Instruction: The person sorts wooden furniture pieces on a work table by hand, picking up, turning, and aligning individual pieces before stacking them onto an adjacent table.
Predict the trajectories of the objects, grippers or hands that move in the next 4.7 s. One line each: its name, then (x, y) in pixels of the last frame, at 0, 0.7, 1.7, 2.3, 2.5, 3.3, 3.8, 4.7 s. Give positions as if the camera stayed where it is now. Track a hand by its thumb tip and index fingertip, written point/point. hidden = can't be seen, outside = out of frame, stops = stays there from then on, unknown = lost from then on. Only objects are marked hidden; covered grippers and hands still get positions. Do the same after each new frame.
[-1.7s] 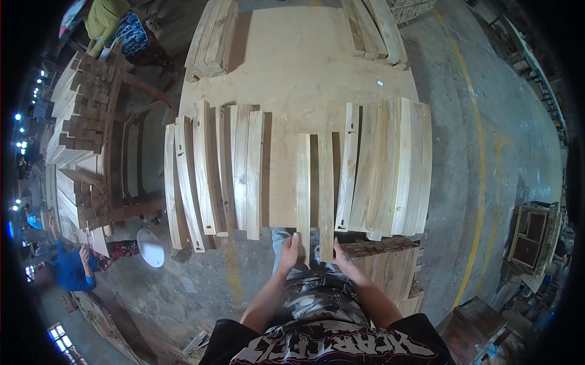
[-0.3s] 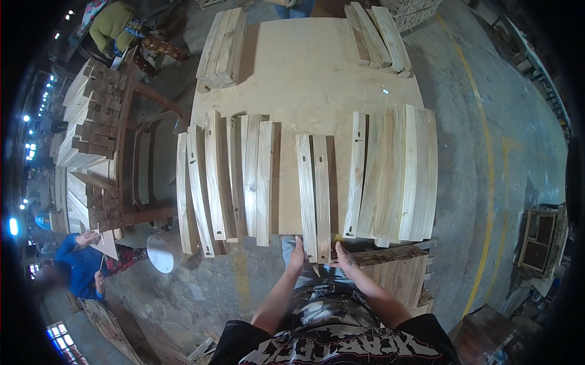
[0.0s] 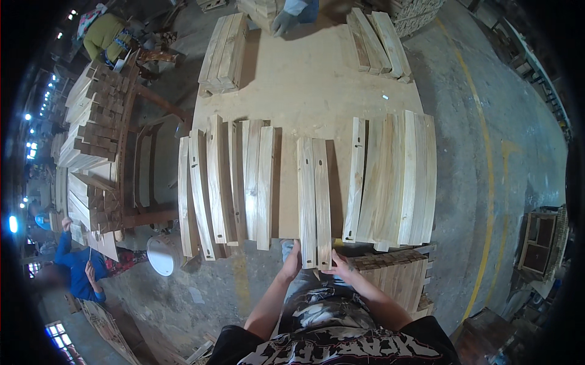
pale mortised wooden slat: (307, 201) (300, 201) (315, 197) (174, 218) (119, 229) (71, 185) hidden hidden
tan mortised wooden slat: (323, 201) (322, 200) (323, 188) (179, 216) (124, 227) (74, 183) hidden hidden
left hand: (294, 241)/(311, 243) (286, 240)/(303, 242) (311, 238)/(322, 245) (202, 252)/(177, 233) (139, 246)/(123, 238) (80, 181)/(78, 192) (165, 207)/(162, 200) (273, 242)/(254, 232)
right hand: (333, 248)/(321, 251) (325, 251)/(323, 249) (306, 208)/(331, 180) (240, 214)/(243, 178) (272, 208)/(280, 187) (292, 242)/(310, 226) (287, 241)/(313, 224) (338, 262)/(338, 254)

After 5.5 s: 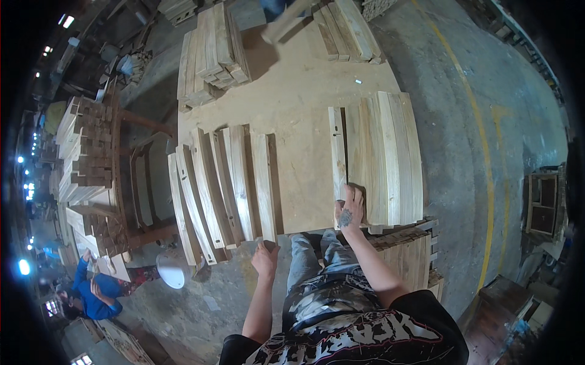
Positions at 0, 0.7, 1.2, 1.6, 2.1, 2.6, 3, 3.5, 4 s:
curved mortised wooden slat: (263, 187) (266, 185) (266, 188) (269, 194) (285, 192) (280, 189) (285, 194) (284, 186) (284, 188)
pale mortised wooden slat: (338, 164) (323, 162) (311, 181) (301, 189) (295, 190) (298, 188) (295, 189) (295, 185) (291, 185)
left hand: (279, 248)/(263, 247) (282, 249)/(263, 243) (269, 239)/(276, 245) (265, 239)/(283, 241) (275, 236)/(293, 237) (282, 241)/(285, 243) (277, 238)/(291, 241) (299, 238)/(295, 237) (301, 239)/(299, 241)
right hand: (337, 203)/(347, 186) (314, 214)/(329, 194) (312, 242)/(326, 228) (318, 235)/(302, 243) (311, 235)/(306, 241) (308, 240)/(314, 236) (311, 233)/(303, 237) (315, 241)/(323, 234) (295, 213)/(313, 203)

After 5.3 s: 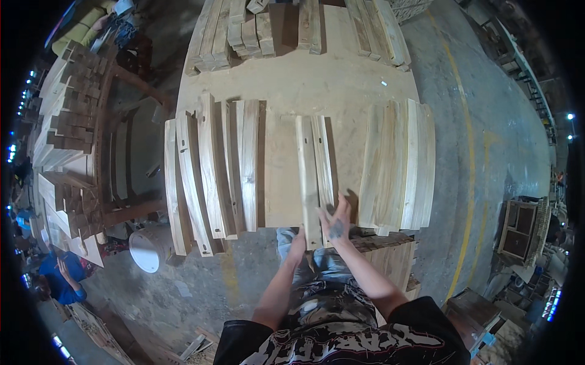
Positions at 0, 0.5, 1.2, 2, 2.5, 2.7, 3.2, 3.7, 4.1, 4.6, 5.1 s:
curved mortised wooden slat: (308, 181) (306, 191) (84, 266) hidden hidden hidden hidden hidden hidden hidden hidden
pale mortised wooden slat: (324, 178) (312, 187) (86, 260) hidden hidden hidden hidden hidden hidden hidden hidden
tan mortised wooden slat: (210, 166) (210, 166) (210, 166) (210, 166) (210, 166) (208, 157) (206, 166) (230, 167) (271, 166) (274, 170) (274, 170)
whitish mortised wooden slat: (411, 164) (411, 164) (411, 164) (411, 164) (411, 164) (411, 164) (412, 162) (407, 155) (395, 158) (331, 172) (337, 169)
left hand: (300, 226)/(312, 233) (313, 233)/(306, 214) (95, 275)/(88, 272) (55, 215)/(52, 223) (196, 210)/(188, 200) (212, 209)/(202, 201) (217, 218)/(200, 216) (254, 214)/(247, 215) (282, 225)/(271, 226) (303, 210)/(300, 211) (333, 214)/(318, 211)
right hand: (318, 210)/(343, 194) (308, 203)/(317, 177) (338, 202)/(338, 190) (339, 280)/(341, 278) (349, 257)/(343, 246) (393, 235)/(395, 227) (394, 223)/(400, 217) (381, 212)/(398, 202) (377, 208)/(395, 192) (334, 225)/(313, 224) (334, 235)/(329, 234)

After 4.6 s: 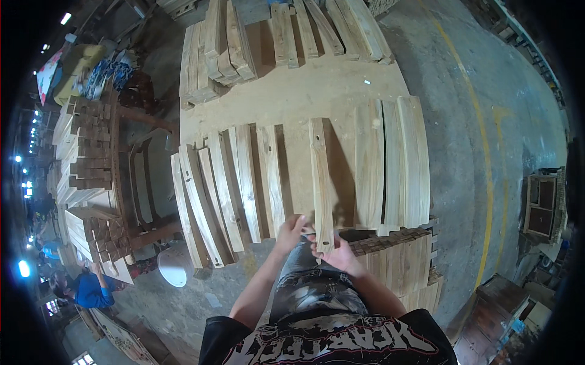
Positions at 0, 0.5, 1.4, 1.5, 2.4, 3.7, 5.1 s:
tan mortised wooden slat: (272, 182) (272, 182) (285, 192) (284, 195) (299, 211) (291, 201) (274, 187)
whitish mortised wooden slat: (321, 182) (332, 178) (334, 183) (334, 184) (334, 184) (328, 190) (337, 187)
left hand: (304, 218)/(304, 219) (336, 219)/(322, 217) (292, 234)/(296, 232) (283, 234)/(299, 233) (285, 246)/(311, 253) (293, 241)/(300, 247) (289, 237)/(288, 237)
right hand: (335, 230)/(315, 230) (341, 238)/(338, 238) (346, 242)/(347, 243) (356, 241)/(355, 241) (296, 223)/(292, 218) (336, 252)/(351, 225) (360, 218)/(367, 199)

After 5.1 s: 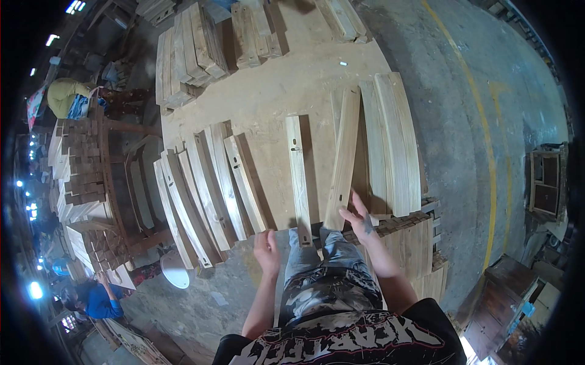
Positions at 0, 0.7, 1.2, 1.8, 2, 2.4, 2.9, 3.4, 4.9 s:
tan mortised wooden slat: (245, 185) (248, 197) stops
whitish mortised wooden slat: (298, 180) (298, 180) (298, 180) (298, 180) (298, 180) (295, 179) (293, 184) (291, 189) (289, 192)
streaked mortised wooden slat: (343, 157) (321, 188) (307, 194) (299, 209) (320, 182) (316, 174) (322, 182) (322, 184) (316, 183)
left hand: (270, 233)/(270, 234) (322, 198)/(317, 192) (313, 220)/(303, 206) (263, 211)/(256, 198) (285, 218)/(275, 215) (305, 233)/(302, 237) (309, 236)/(297, 235) (291, 232)/(304, 235) (301, 225)/(320, 224)
right hand: (341, 209)/(348, 187) (322, 235)/(310, 236) (332, 234)/(328, 227) (358, 240)/(366, 221) (345, 243)/(352, 236) (317, 235)/(336, 217) (329, 233)/(325, 234) (328, 238)/(333, 232) (330, 229)/(330, 225)

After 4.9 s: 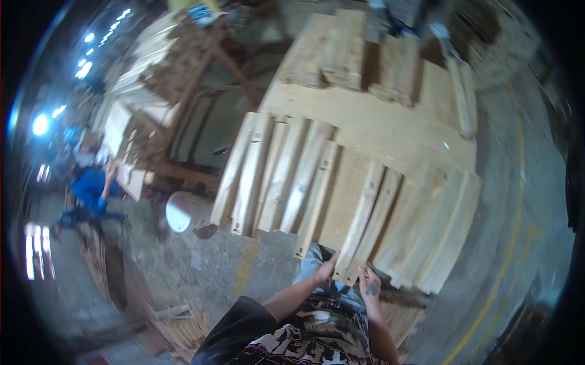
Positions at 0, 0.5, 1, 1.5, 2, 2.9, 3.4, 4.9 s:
whitish mortised wooden slat: (360, 219) (370, 223) (306, 201) (120, 192) (134, 167) (133, 157) (132, 157) (138, 156)
streaked mortised wooden slat: (375, 226) (390, 220) (340, 188) (147, 180) (150, 164) (135, 164) (132, 163) (132, 170)
left hand: (336, 251)/(349, 260) (362, 250)/(372, 267) (316, 220)/(333, 217) (153, 204)/(156, 193) (151, 171)/(150, 172) (150, 161)/(140, 169) (151, 164)/(142, 170) (129, 176)/(127, 181)
right hand: (361, 269)/(361, 266) (407, 215)/(382, 206) (359, 180)/(315, 186) (362, 207)/(363, 197) (355, 218)/(361, 209) (358, 236)/(367, 226) (356, 253)/(366, 244) (297, 206)/(304, 194)

